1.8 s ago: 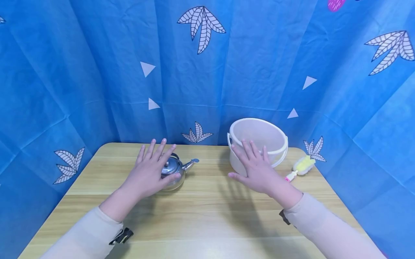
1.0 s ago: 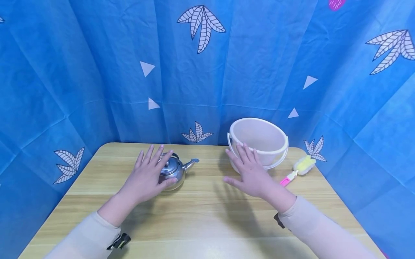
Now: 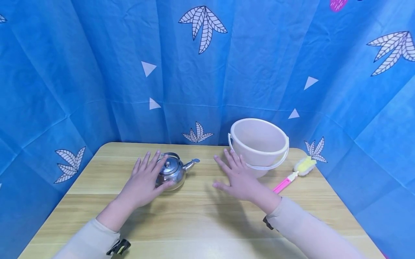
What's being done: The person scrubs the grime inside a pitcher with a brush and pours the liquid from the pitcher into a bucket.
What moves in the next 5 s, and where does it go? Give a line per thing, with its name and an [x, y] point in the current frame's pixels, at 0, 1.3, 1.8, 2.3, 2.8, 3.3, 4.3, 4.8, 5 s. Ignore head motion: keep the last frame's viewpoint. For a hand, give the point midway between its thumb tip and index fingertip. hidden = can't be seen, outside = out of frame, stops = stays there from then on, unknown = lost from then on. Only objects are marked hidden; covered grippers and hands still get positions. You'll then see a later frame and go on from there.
left hand: [166, 169] [159, 169] [158, 168] unknown
right hand: [211, 170] [196, 172] unknown

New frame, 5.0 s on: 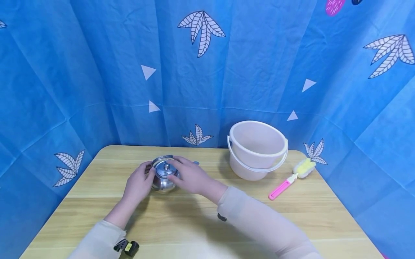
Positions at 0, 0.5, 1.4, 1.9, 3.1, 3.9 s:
right hand: [164, 169] [161, 166] [156, 166] [154, 168] [160, 171] [159, 169]

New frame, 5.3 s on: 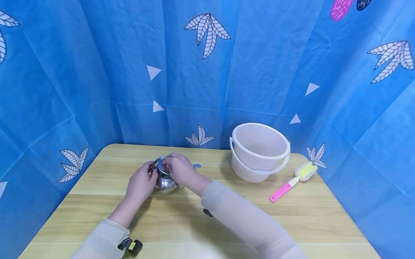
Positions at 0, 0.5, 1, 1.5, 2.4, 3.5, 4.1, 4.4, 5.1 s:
round steel teapot lid: [166, 166] [167, 165] [169, 167] [171, 170] [180, 176] [202, 179] [210, 182] [215, 184] [225, 189]
right hand: [162, 165] [162, 165] [166, 165] [169, 168] [177, 175] [199, 177] [208, 182] [214, 184] [227, 188]

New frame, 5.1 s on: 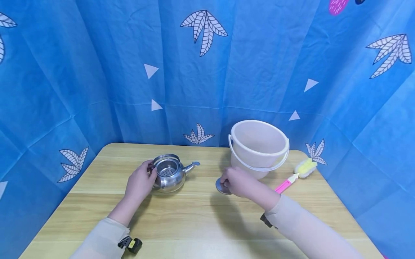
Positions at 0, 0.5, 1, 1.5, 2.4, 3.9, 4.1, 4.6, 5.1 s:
round steel teapot lid: [224, 186] [229, 189] [232, 194] [234, 200] [236, 204] stops
right hand: [225, 186] [227, 188] [231, 193] [233, 199] [234, 205] [236, 207] [236, 207] [237, 207] [235, 204]

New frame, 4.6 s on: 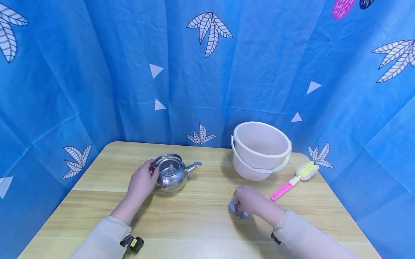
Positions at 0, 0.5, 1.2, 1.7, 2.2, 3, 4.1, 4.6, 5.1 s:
right hand: [238, 209] [236, 205] [230, 196] [223, 193] [217, 188] [204, 183] [193, 177] [186, 175] [182, 174]

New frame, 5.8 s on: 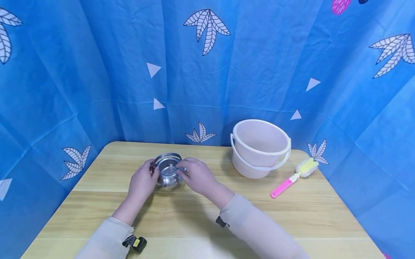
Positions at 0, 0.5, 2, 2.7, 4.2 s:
right hand: [174, 170] [169, 171] [162, 176] stops

